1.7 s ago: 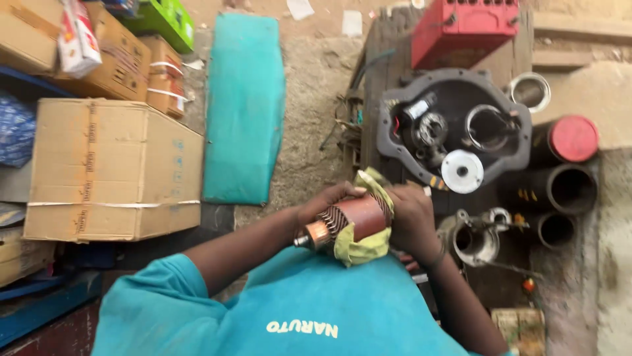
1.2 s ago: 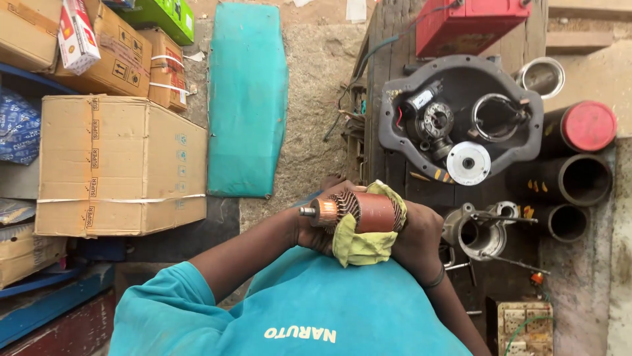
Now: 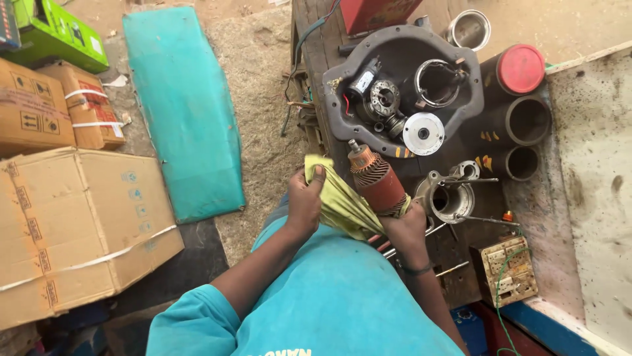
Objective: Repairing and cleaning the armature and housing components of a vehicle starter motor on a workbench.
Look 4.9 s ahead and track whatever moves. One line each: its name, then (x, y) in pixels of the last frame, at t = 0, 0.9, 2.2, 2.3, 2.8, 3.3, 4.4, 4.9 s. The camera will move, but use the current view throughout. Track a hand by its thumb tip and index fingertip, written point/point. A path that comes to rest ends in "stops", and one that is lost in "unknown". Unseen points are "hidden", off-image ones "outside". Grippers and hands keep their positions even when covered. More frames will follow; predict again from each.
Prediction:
starter motor armature with red core and copper end: (381, 187) (379, 200) (364, 170) (357, 175) (359, 220) (342, 228) (307, 258) (312, 275)
yellow-green cleaning rag: (342, 203) (396, 171) (565, 246) (587, 261) (425, 204) (404, 217) (417, 241) (377, 248)
left hand: (326, 168)/(334, 170) (375, 222)/(366, 175) (336, 206)/(366, 102) (318, 209)/(370, 104) (340, 283)/(399, 146) (329, 285)/(361, 148) (330, 325)/(321, 201) outside/(325, 268)
right hand: (373, 209)/(378, 196) (380, 227)/(378, 206) (445, 310)/(447, 268) (439, 312)/(444, 273) (409, 241)/(402, 216) (400, 249)/(379, 231) (462, 249)/(459, 224) (391, 333)/(393, 309)

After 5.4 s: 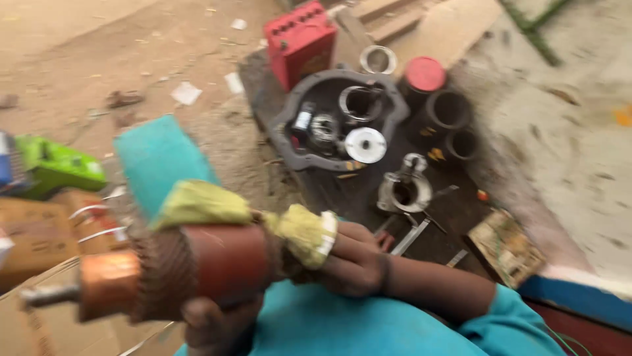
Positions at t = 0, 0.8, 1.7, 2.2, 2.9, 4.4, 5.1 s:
starter motor armature with red core and copper end: (222, 262) (240, 297) (205, 235) (232, 231) (251, 252) (317, 179) (331, 153)
yellow-green cleaning rag: (291, 232) (274, 269) (269, 216) (269, 211) (246, 204) (335, 210) (336, 192)
left hand: outside/(261, 284) (210, 288)/(204, 214) (189, 253)/(173, 198) (232, 259)/(160, 205) (254, 290)/(228, 214) (308, 159)/(313, 162) (338, 147)/(325, 151)
right hand: (301, 269)/(296, 248) (286, 273)/(268, 278) (278, 259)/(273, 242) (287, 256)/(271, 245) (281, 260)/(258, 251) (351, 202)/(360, 208) (345, 205)/(339, 207)

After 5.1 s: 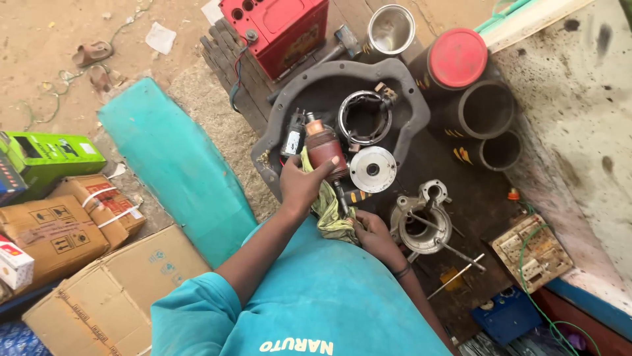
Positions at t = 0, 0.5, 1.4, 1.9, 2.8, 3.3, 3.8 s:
starter motor armature with red core and copper end: (326, 153) (346, 143) stops
yellow-green cleaning rag: (334, 213) (321, 199) (278, 247) (287, 302) outside outside outside
left hand: (333, 161)/(317, 157) (299, 161)/(305, 164) (235, 267)/(251, 246) outside/(204, 325) outside (266, 175)/(264, 167) outside
right hand: (347, 221)/(340, 218) (351, 211)/(341, 215) (348, 254)/(348, 241) (378, 267)/(366, 247) outside outside outside/(428, 348)

